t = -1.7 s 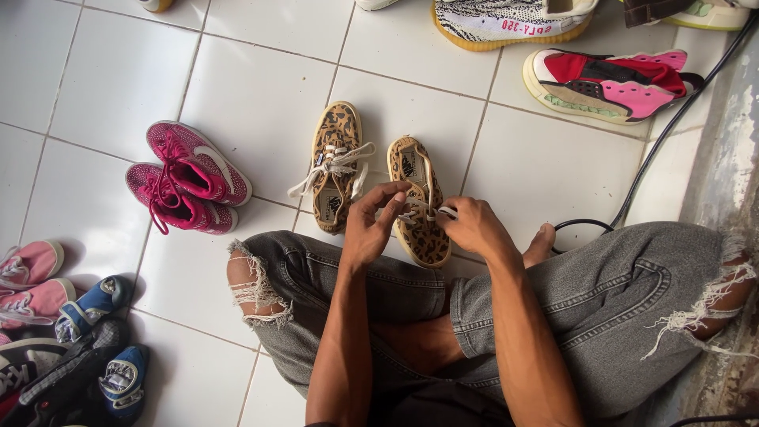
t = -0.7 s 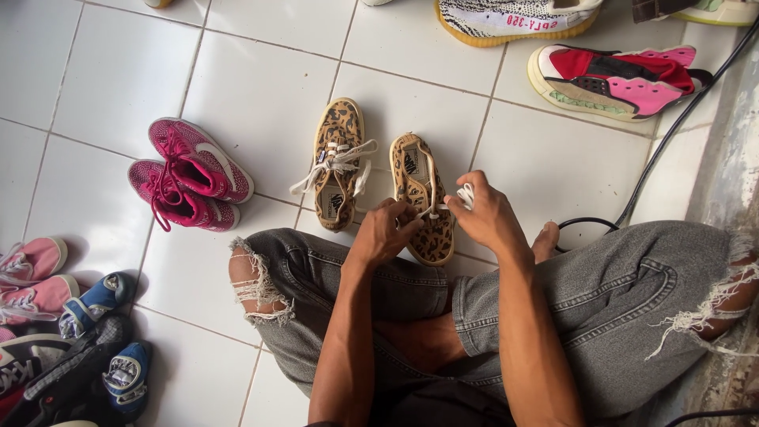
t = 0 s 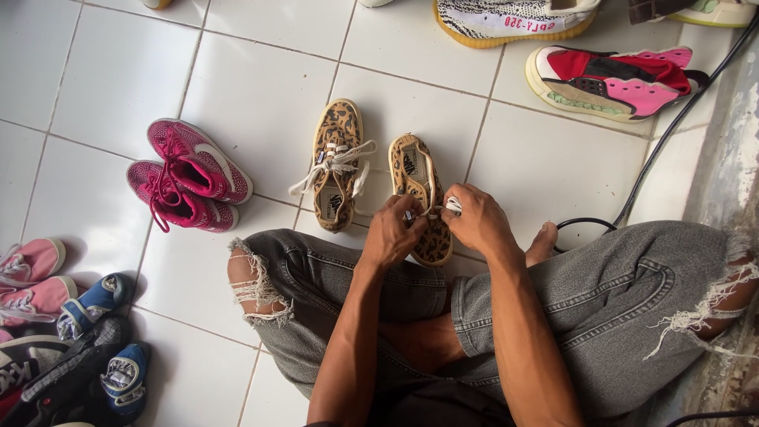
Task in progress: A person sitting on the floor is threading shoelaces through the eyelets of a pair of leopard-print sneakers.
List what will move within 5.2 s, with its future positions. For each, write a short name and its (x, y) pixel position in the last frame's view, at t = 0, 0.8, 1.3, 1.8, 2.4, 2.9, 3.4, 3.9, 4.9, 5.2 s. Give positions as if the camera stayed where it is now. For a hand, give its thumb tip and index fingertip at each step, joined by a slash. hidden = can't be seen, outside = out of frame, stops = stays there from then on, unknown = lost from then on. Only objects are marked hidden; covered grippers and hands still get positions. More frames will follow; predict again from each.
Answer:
white shoelace: (447, 209) (442, 213) (453, 234) (446, 217) (451, 232) (442, 219) (446, 215) (443, 213) (434, 218) (427, 214)
left hand: (425, 221)/(420, 216) (420, 212)/(423, 207) (426, 216)/(418, 222) (422, 215)/(420, 218) (415, 216)/(422, 215) (410, 214)/(415, 214) (409, 213)/(415, 212) (419, 216)/(423, 210) (404, 218)/(403, 213) (406, 216)/(403, 215)
right hand: (445, 215)/(447, 207) (447, 211)/(452, 226) (434, 213)/(446, 236) (440, 226)/(447, 228) (433, 220)/(439, 232) (443, 212)/(447, 233) (440, 224)/(446, 225) (459, 220)/(459, 222) (441, 200)/(443, 211) (443, 201)/(444, 209)

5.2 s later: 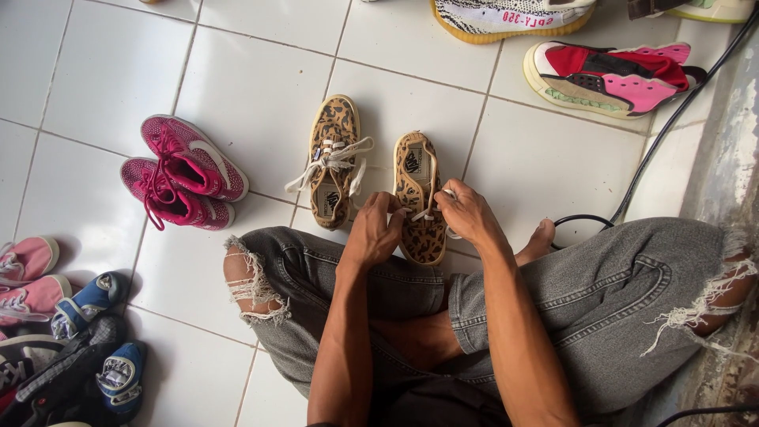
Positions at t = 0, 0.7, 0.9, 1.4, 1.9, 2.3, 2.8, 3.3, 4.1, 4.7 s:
white shoelace: (425, 212) (424, 214) (426, 212) (420, 193) (425, 186) (388, 193) (410, 196) (418, 191) (457, 192) (446, 185)
left hand: (403, 214)/(400, 213) (400, 215)/(397, 213) (413, 210)/(406, 202) (406, 186)/(408, 194) (403, 182)/(403, 183) (321, 178)/(333, 174) (414, 196)/(422, 196) (353, 173)/(369, 171) (412, 194)/(424, 184) (416, 195)/(413, 191)
right hand: (440, 198)/(441, 207) (439, 201)/(442, 209) (449, 189)/(453, 202) (447, 179)/(443, 173) (420, 204)/(422, 205) (443, 216)/(452, 224) (415, 211)/(412, 203) (493, 195)/(498, 201) (478, 170)/(484, 161) (431, 200)/(426, 197)

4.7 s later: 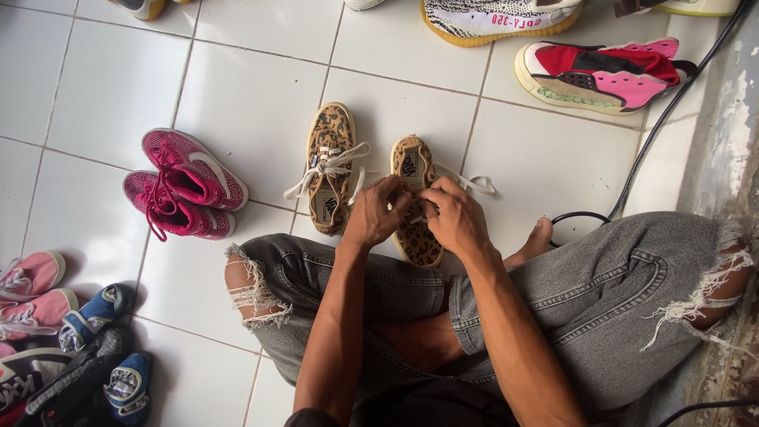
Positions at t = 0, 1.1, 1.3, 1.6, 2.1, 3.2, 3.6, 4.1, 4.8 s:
white shoelace: (440, 186) (421, 205) (415, 207) (402, 207) (419, 212) (415, 209) (402, 213) (412, 211) (396, 211)
left hand: (410, 197)/(408, 193) (399, 207)/(395, 207) (397, 203)/(396, 206) (353, 178)/(353, 181) (404, 207)/(401, 206) (391, 198)/(391, 199) (313, 177)/(314, 187) (403, 207)/(395, 205) (387, 199)/(391, 202)
right hand: (426, 202)/(422, 198) (426, 207)/(422, 199) (424, 209)/(424, 203) (426, 214)/(426, 208) (425, 217)/(427, 209) (440, 195)/(442, 222) (427, 196)/(433, 219) (427, 198)/(430, 211) (419, 196)/(414, 185)

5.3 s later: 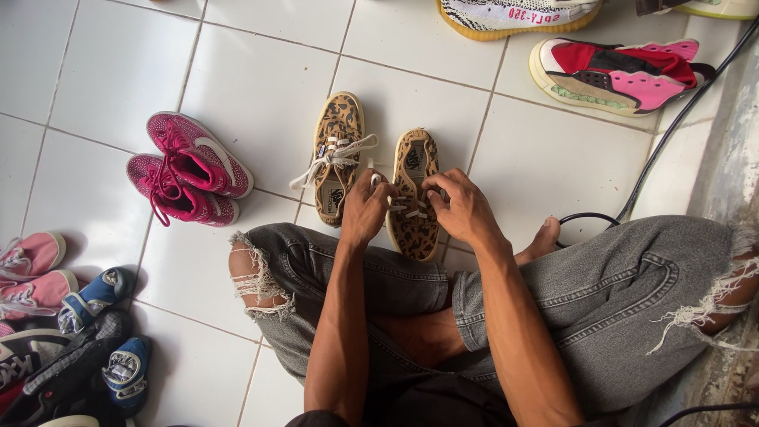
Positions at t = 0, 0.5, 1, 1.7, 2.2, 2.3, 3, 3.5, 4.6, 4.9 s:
white shoelace: (402, 204) (399, 196) (396, 191) (435, 221) (458, 208) (453, 204) (474, 210) (428, 199) (409, 199) (405, 200)
left hand: (392, 187)/(394, 192) (384, 178)/(384, 177) (416, 210)/(409, 216) (428, 221)/(425, 214) (403, 210)/(397, 212) (416, 213)/(412, 204) (438, 228)/(441, 224) (413, 200)/(421, 206) (384, 182)/(391, 166) (371, 179)/(377, 189)
right hand: (433, 192)/(424, 185) (433, 196)/(426, 187) (407, 209)/(407, 209) (455, 179)/(449, 228) (566, 168)/(525, 215) (545, 167)/(513, 216) (590, 164)/(548, 204) (439, 188)/(438, 156) (435, 207)/(429, 220) (435, 207)/(432, 224)

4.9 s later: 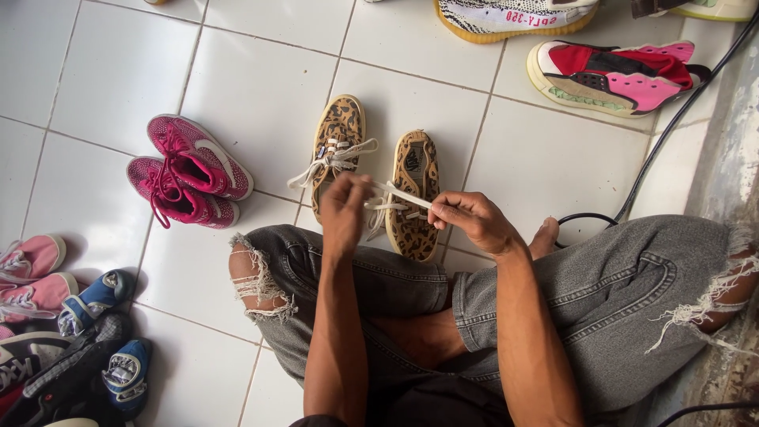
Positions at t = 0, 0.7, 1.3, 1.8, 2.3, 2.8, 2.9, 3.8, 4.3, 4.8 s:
white shoelace: (403, 202) (401, 202) (414, 208) (418, 205) (414, 205) (416, 206) (417, 205) (420, 209) (419, 209) (428, 205)
left hand: (369, 181)/(375, 190) (376, 188)/(378, 198) (416, 210)/(420, 196) (421, 204)/(420, 199) (413, 203)/(412, 201) (411, 206)/(409, 205) (411, 205)/(408, 205) (411, 201)/(415, 201) (418, 208)/(426, 207) (415, 206)/(425, 199)
right hand: (433, 208)/(430, 225) (433, 201)/(428, 215) (425, 205)/(423, 211) (424, 197)/(425, 208) (427, 191)/(435, 198) (426, 195)/(428, 198) (428, 195)/(432, 201) (432, 198)/(436, 205) (431, 196)/(436, 203) (441, 209)/(441, 199)

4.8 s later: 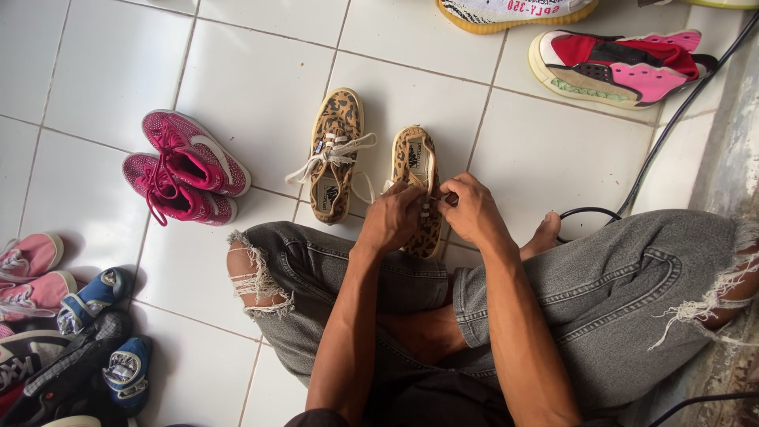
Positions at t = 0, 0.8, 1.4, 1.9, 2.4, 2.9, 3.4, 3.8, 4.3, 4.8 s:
white shoelace: (429, 200) (434, 198) (452, 190) (414, 198) (420, 198) (415, 198) (440, 196) (437, 201) (428, 201) (422, 199)
left hand: (416, 202)/(426, 195) (417, 198)/(429, 188) (418, 198)/(426, 189) (397, 179)/(404, 169) (395, 175)/(393, 167) (399, 179)/(402, 167) (412, 187)/(416, 176) (410, 196)/(416, 183) (404, 195)/(415, 184) (400, 199)/(395, 199)
right hand: (442, 204)/(442, 194) (446, 201)/(447, 204) (507, 163)/(505, 173) (434, 202)/(440, 194) (452, 191)/(453, 201) (438, 196)/(455, 187) (467, 182)/(469, 196) (448, 182)/(461, 178) (445, 193)/(444, 201) (450, 197)/(454, 200)

